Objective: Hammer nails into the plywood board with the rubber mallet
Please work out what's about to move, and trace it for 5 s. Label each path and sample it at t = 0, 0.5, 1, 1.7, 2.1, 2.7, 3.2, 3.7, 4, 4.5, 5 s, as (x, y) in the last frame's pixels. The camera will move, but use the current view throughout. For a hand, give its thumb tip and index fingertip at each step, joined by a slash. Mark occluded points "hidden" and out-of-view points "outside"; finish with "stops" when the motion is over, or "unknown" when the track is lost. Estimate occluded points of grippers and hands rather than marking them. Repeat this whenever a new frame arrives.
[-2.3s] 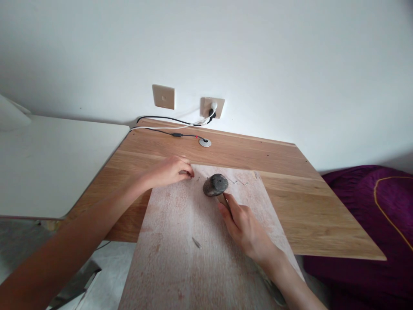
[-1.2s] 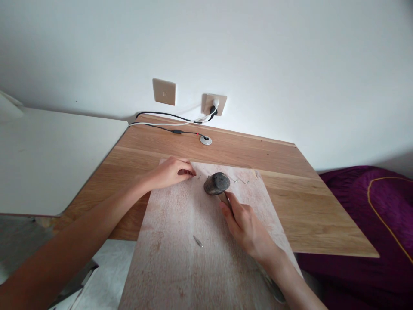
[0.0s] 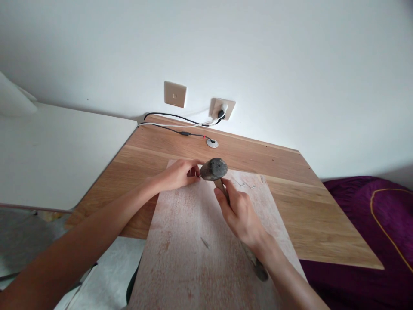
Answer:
rubber mallet: (220, 185) (216, 186) (217, 185) (216, 188) (231, 199) (232, 198) (231, 198) (216, 183) (209, 180) (206, 185) (206, 184)
small metal nail: (205, 243) (205, 243) (205, 243) (205, 243) (202, 212) (198, 178) (191, 174) stops
left hand: (198, 177)/(205, 173) (196, 177)/(205, 170) (195, 176)/(205, 171) (196, 176)/(209, 161) (206, 233)/(207, 235) (197, 184)/(200, 186) (189, 177)/(191, 177) (189, 176)/(195, 170) (188, 178)/(194, 169) (187, 177)/(196, 166) (187, 177)/(196, 165)
right hand: (216, 190)/(213, 189) (216, 192)/(212, 191) (215, 192)/(211, 190) (216, 194)/(212, 194) (230, 204)/(226, 205) (230, 203)/(226, 204) (230, 204)/(225, 203) (214, 188)/(211, 188) (206, 185)/(203, 186) (205, 191)/(202, 190) (206, 190)/(203, 190)

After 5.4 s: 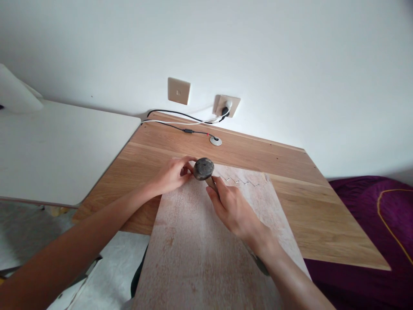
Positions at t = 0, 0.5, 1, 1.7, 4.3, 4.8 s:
rubber mallet: (211, 183) (233, 198) (293, 253) (259, 241) stops
plywood board: (217, 232) (217, 232) (217, 232) (217, 232) (318, 233) (256, 229)
left hand: (190, 175)/(199, 163) (192, 175)/(198, 164) (190, 175)/(197, 164) (182, 164)/(180, 155) (245, 172)/(255, 159) (212, 154)/(209, 153)
right hand: (209, 190)/(207, 189) (230, 200)/(234, 200) (273, 242)/(262, 242) (244, 306)/(236, 289) unknown

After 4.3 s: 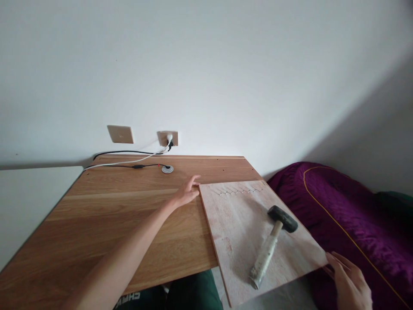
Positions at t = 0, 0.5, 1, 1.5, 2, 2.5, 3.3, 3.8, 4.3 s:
plywood board: (252, 231) (201, 249) (158, 265) stops
small metal nail: (218, 195) (218, 195) (218, 195) (218, 195) (147, 208) (149, 206) (146, 208) stops
small metal nail: (132, 214) (132, 214) (132, 214) (132, 214) (132, 214) (132, 214) (152, 209) stops
left hand: (195, 193)/(201, 179) (159, 187)/(159, 185) (123, 186)/(123, 190) (138, 210)/(144, 206) (140, 211)/(143, 208) (140, 211)/(143, 211) stops

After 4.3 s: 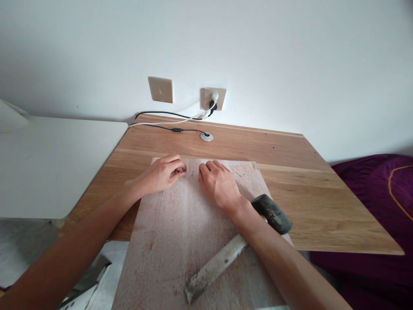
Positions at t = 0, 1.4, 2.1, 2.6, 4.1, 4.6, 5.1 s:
small metal nail: (193, 173) (193, 173) (193, 173) (187, 175) (191, 190) stops
small metal nail: (185, 171) (177, 173) (182, 181) (175, 199) stops
small metal nail: (200, 172) (195, 195) stops
small metal nail: hidden hidden hidden hidden (205, 180) (206, 202) (206, 202)
left hand: (183, 171)/(183, 173) (181, 173)/(172, 174) (185, 176)/(179, 177) (188, 171)/(185, 174) (193, 179)/(191, 180) stops
right hand: (203, 171)/(201, 175) (192, 172)/(193, 174) (193, 179)/(194, 185) (202, 171)/(200, 177) (210, 185)/(208, 186) (228, 174)/(237, 178) (219, 172)/(226, 177)

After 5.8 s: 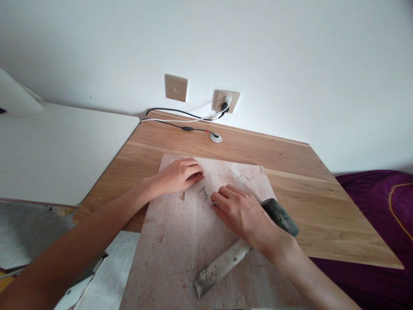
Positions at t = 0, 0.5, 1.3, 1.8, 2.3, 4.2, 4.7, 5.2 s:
plywood board: (212, 227) (212, 227) (212, 227) (212, 227) (212, 227) (212, 227) (216, 231) (185, 213)
small metal nail: (239, 176) (239, 176) (239, 176) (222, 195) (221, 198) (221, 198) (221, 198) hidden
small metal nail: (250, 178) (250, 178) (250, 178) (250, 178) (249, 177) (209, 215) (209, 215) hidden
left hand: (203, 177)/(200, 178) (203, 177)/(201, 178) (203, 178)/(200, 179) (203, 178)/(200, 178) (203, 177)/(201, 178) (185, 262)/(196, 254) (174, 277)/(179, 247) (140, 244)/(142, 222)
right hand: (216, 203)/(217, 209) (244, 173)/(247, 176) (244, 176)/(239, 178) (226, 196)/(220, 199) (249, 175)/(254, 184) unknown

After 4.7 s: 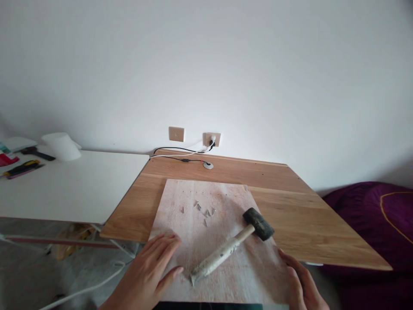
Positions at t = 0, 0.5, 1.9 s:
plywood board: (210, 232) (187, 224) (174, 215)
left hand: (179, 267)/(183, 244) (154, 245)/(154, 230) (137, 222)/(147, 218)

